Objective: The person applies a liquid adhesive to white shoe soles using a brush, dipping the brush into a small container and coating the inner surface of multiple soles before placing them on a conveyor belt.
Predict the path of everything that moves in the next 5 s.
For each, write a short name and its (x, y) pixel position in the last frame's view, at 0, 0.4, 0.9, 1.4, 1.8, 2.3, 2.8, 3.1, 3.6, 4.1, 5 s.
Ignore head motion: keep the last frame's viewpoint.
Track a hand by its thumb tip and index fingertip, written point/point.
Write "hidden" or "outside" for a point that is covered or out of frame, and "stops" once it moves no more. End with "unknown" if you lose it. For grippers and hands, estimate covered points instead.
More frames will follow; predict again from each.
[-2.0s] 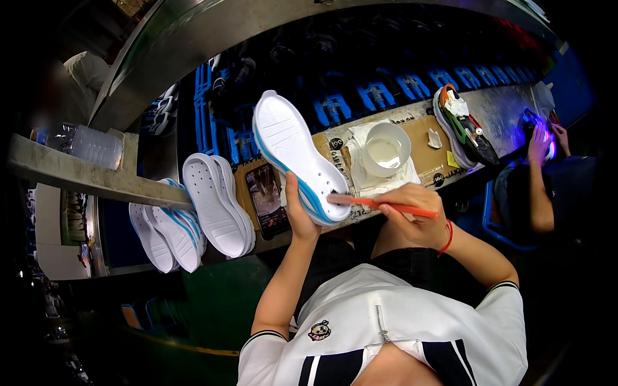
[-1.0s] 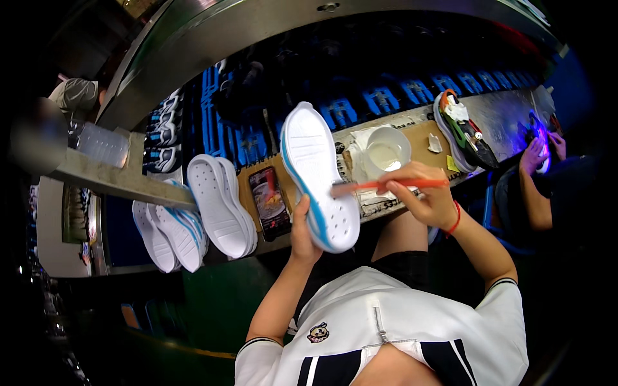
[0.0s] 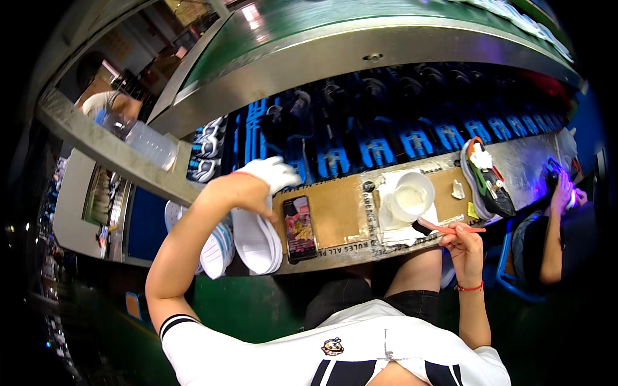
orange-handled brush: (448, 230) (417, 229) (430, 186) (434, 182) (424, 191) (419, 181) (358, 232) (418, 167) (386, 206) (379, 204) (392, 192)
white sole with blue stripe: (253, 236) (246, 232) (294, 191) (344, 217) (353, 215) (364, 224) (357, 232) (358, 236) (327, 224) (328, 228) (309, 235)
left hand: (271, 215)/(296, 185) (254, 201)/(255, 200) (272, 227)/(278, 194) (322, 234)/(346, 225) (338, 226)/(357, 220) (346, 235)/(366, 232) (330, 226)/(368, 237) (335, 232)/(372, 244) (344, 246)/(338, 218) (353, 247)/(343, 217) (342, 242)/(327, 211)
right hand: (461, 227)/(449, 226) (430, 224)/(418, 224) (431, 183)/(431, 184) (435, 178)/(432, 177) (428, 186)/(421, 186) (421, 177)/(416, 179) (359, 232)/(355, 230) (420, 163)/(412, 165) (389, 204)/(381, 201) (383, 206)/(376, 202) (394, 193)/(388, 190)

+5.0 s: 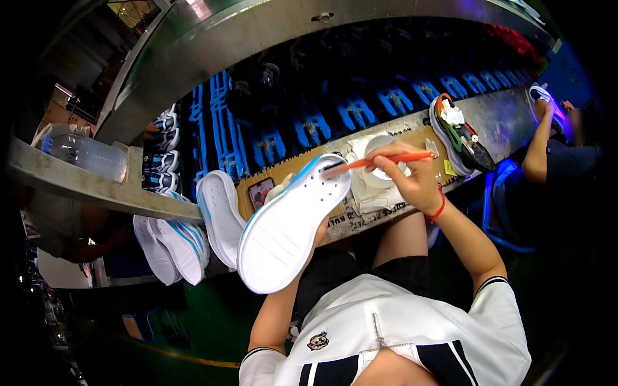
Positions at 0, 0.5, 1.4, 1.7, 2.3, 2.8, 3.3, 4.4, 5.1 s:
orange-handled brush: (377, 161) (442, 146) (417, 162) (396, 151) (409, 147) (393, 130) (357, 175) (373, 173) (369, 195)
white sole with blue stripe: (293, 222) outside hidden hidden hidden hidden hidden hidden hidden
white sole with blue stripe: (221, 218) (221, 218) (250, 195) (270, 185) (319, 185) (337, 202) (326, 214) (305, 207) (297, 215)
left hand: (328, 222)/(307, 192) outside (218, 200)/(225, 183) (253, 220)/(267, 193) (308, 208)/(327, 193) (317, 213)/(350, 210) (303, 211)/(339, 212) (330, 222)/(315, 195) (323, 211)/(301, 184)
right hand: (379, 162)/(371, 159) (462, 140)/(445, 137) (422, 157)/(413, 158) (398, 147)/(398, 150) (412, 141)/(402, 142) (395, 126)/(389, 128) (357, 173)/(351, 175) (374, 171)/(367, 172) (372, 195)/(362, 194)

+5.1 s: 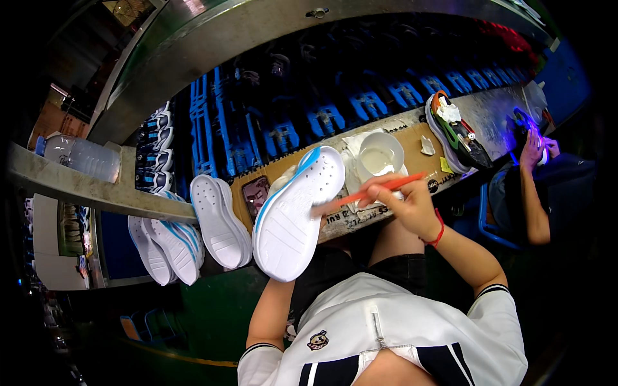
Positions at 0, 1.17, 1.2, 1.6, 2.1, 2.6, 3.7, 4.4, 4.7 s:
orange-handled brush: (369, 192) (433, 182) (431, 184) (408, 192) (381, 199) (375, 206) (367, 178) (328, 164) (323, 165)
stack of white and blue soles: (177, 243) (177, 243) (177, 243) (177, 243) (173, 241) (171, 238) (265, 194) (302, 174) (297, 176)
left hand: (322, 208)/(301, 180) (238, 178)/(250, 171) (229, 191)/(241, 184) (206, 235)/(191, 223) (168, 269)/(181, 257) (181, 257)/(180, 249) (275, 241)/(270, 226) (168, 243)/(145, 249) (150, 253)/(151, 254)
right hand: (372, 193)/(363, 191) (446, 176)/(434, 175) (443, 177)/(431, 176) (418, 185)/(408, 186) (390, 192)/(379, 194) (383, 198)/(372, 201) (377, 189)/(365, 192) (310, 199)/(303, 174) (308, 200)/(301, 176)

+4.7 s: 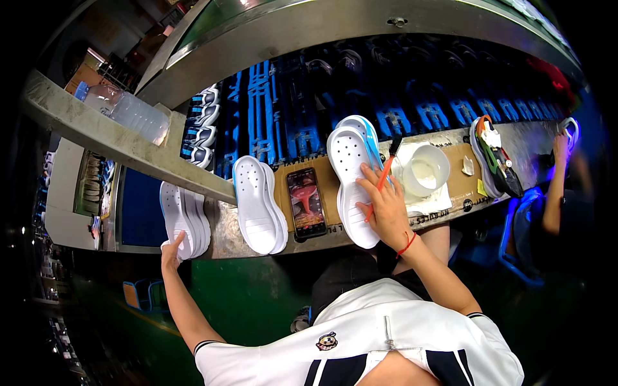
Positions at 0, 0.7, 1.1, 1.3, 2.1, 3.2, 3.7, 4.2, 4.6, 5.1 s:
orange-handled brush: (383, 174) (382, 175) (381, 176) (379, 177) (397, 197) (457, 188) (447, 164) (454, 165) (445, 170) (451, 128)
stack of white and blue soles: (355, 180) (354, 181) (353, 181) (350, 181) (368, 175) stops
stack of white and blue soles: (184, 217) (184, 237) (234, 249) (235, 216) (252, 207) (332, 191) stops
white sole with blue stripe: hidden hidden hidden hidden (235, 208) (302, 157) (318, 173) (361, 187) (379, 186) (385, 213)
left hand: (181, 233)/(181, 234) (196, 259)/(190, 252) (238, 284)/(226, 267) (238, 250)/(230, 239) (260, 209)/(259, 202) (274, 152)/(268, 143) (289, 188)/(312, 162) (341, 191)/(366, 187) (366, 194)/(381, 191) (364, 203)/(401, 216)
right hand: (363, 205)/(362, 181) (363, 204)/(360, 181) (363, 206)/(359, 181) (363, 207)/(357, 182) (383, 223)/(381, 201) (458, 185)/(453, 183) (446, 159)/(444, 161) (456, 160)/(452, 161) (446, 169)/(439, 169) (444, 128)/(437, 128)

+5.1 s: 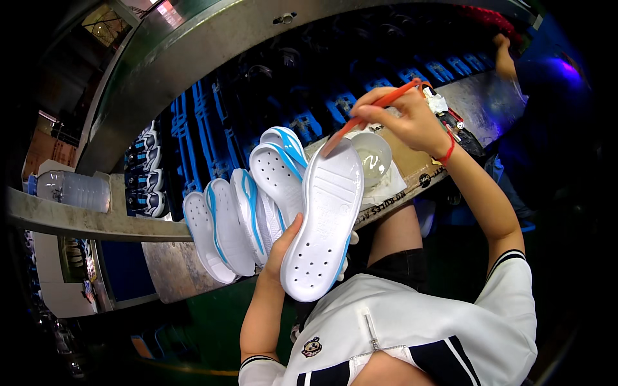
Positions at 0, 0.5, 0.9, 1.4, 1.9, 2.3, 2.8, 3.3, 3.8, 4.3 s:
orange-handled brush: (370, 113) (379, 112) (375, 141) (356, 167) (382, 159) (348, 214) (417, 179) (412, 194) (404, 194) (400, 170)
white sole with blue stripe: (323, 220) (318, 218) (290, 212) (288, 214) (282, 223) (284, 211) outside hidden hidden hidden
white sole with blue stripe: (230, 228) (230, 228) (230, 228) (230, 228) (230, 228) (230, 228) (230, 228) (233, 236) (224, 226) (203, 233)
left hand: (298, 216)/(343, 218) (293, 218)/(339, 216) (303, 230)/(301, 201) (321, 225)/(299, 193) (298, 216)/(295, 193) (288, 219)/(286, 196) outside (246, 229)/(259, 212) (216, 221)/(220, 215) (200, 234)/(207, 206)
right hand: (360, 117)/(355, 118) (373, 111)/(366, 118) (375, 136)/(365, 138) (357, 165)/(348, 161) (382, 159)/(374, 158) (354, 210)/(340, 208) (436, 168)/(420, 166) (421, 188)/(409, 188) (410, 189)/(399, 189) (405, 163)/(395, 164)

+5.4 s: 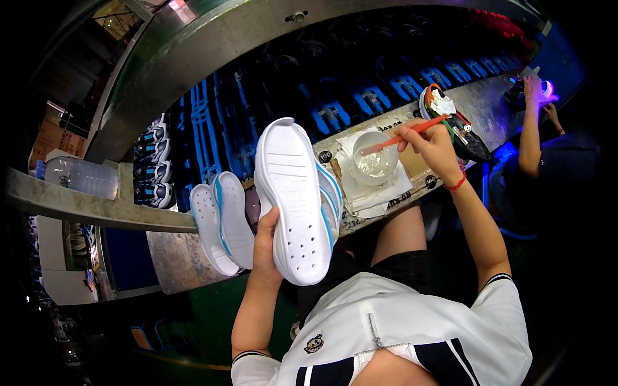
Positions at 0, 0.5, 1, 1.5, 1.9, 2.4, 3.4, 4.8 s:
orange-handled brush: (404, 136) (375, 166) (351, 135) (384, 109) (381, 138) (358, 167) (345, 162) (411, 185)
white sole with blue stripe: (294, 201) (312, 195) (324, 221) (323, 215) (294, 202) (288, 208) (278, 219) hidden
left hand: (270, 207)/(303, 195) (297, 199)/(328, 193) (297, 211)/(342, 222) (297, 208)/(346, 215) (301, 226)/(303, 196) (317, 221)/(300, 191) (319, 214)/(291, 188) (225, 185)/(216, 174)
right hand: (402, 132)/(398, 137) (375, 159)/(369, 163) (341, 151)/(335, 147) (379, 108)/(372, 115) (383, 131)/(371, 134) (358, 166)/(349, 161) (345, 161)/(337, 158) (421, 179)/(410, 181)

